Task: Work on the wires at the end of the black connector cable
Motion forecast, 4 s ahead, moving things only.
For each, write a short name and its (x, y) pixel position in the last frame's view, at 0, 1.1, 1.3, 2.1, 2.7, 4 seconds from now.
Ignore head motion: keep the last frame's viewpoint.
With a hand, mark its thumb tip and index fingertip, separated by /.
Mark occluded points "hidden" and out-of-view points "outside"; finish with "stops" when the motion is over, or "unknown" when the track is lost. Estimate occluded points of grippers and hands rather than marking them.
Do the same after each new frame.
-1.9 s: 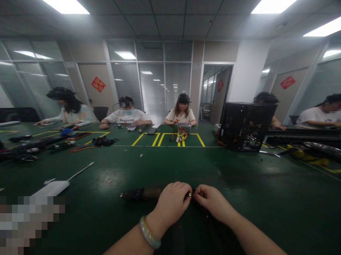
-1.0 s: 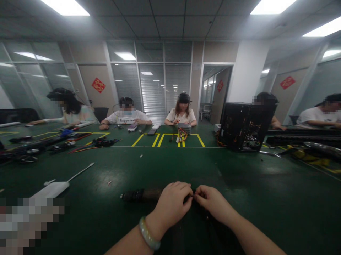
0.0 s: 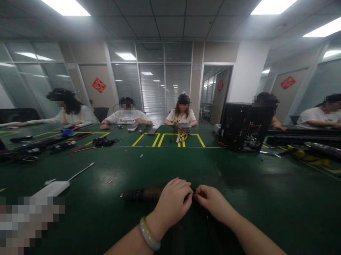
left hand: (190, 195)/(193, 195) (190, 197)/(193, 195) (189, 198)/(192, 197) (189, 197)/(192, 194) (190, 197)/(192, 197) (186, 196)/(192, 188)

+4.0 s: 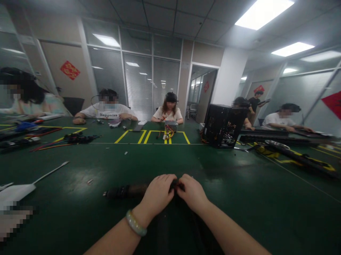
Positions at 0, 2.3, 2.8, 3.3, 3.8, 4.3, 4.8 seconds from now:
black cylindrical connector with cable: (142, 189) hidden hidden (193, 195) (144, 177) (144, 184) (145, 184)
left hand: (171, 189)/(177, 181) (179, 200)/(179, 182) (179, 200)/(180, 182) (169, 177)/(171, 166) (168, 178)/(167, 170) (170, 184)/(171, 176) (169, 186)/(172, 182)

